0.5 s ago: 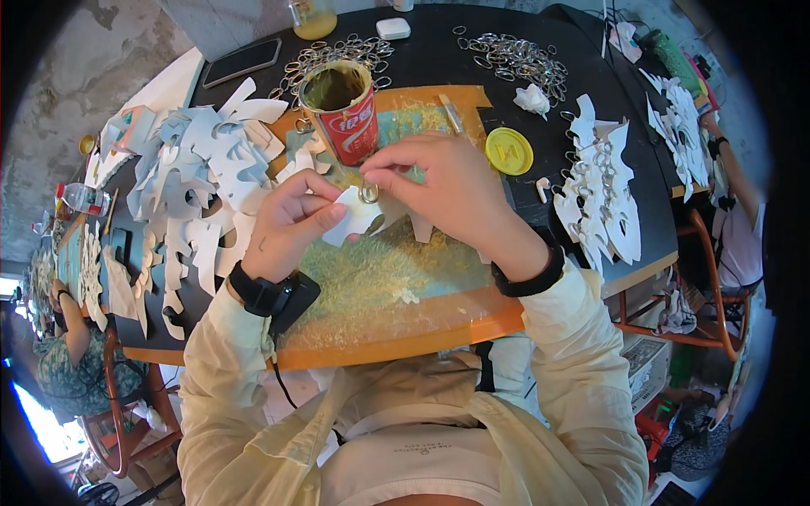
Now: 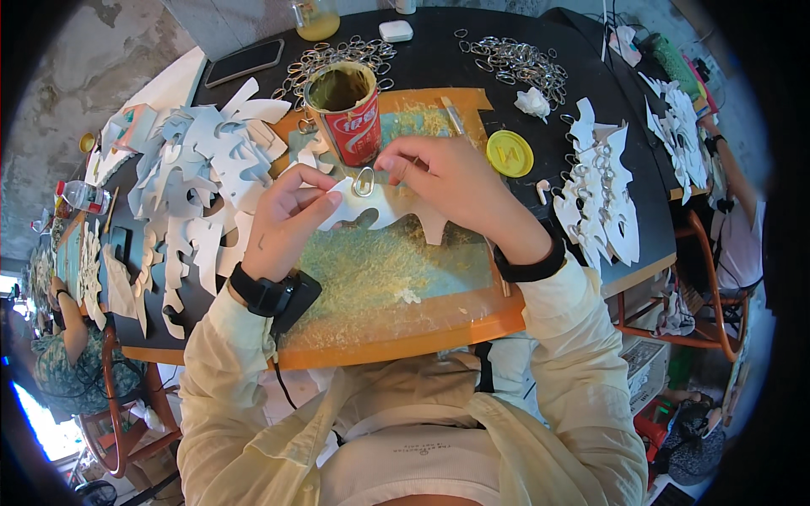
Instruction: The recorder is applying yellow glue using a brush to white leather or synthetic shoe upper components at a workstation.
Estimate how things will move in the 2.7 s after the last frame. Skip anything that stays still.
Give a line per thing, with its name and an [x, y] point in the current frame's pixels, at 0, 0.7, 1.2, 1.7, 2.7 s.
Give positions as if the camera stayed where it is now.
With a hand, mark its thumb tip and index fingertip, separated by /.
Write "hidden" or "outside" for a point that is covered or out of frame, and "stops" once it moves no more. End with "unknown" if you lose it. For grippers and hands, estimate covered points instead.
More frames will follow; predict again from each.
white leather shoe upper piece: [383, 202] [370, 207] [352, 205] [355, 209] [339, 269]
left hand: [335, 195]/[330, 190] [331, 191]/[331, 187] [328, 195]/[328, 192] [328, 202]/[328, 196] [350, 225]/[352, 232]
right hand: [390, 165]/[388, 164] [376, 191]/[382, 162] [374, 194]/[375, 183] [377, 189]/[373, 181] [364, 251]/[363, 243]

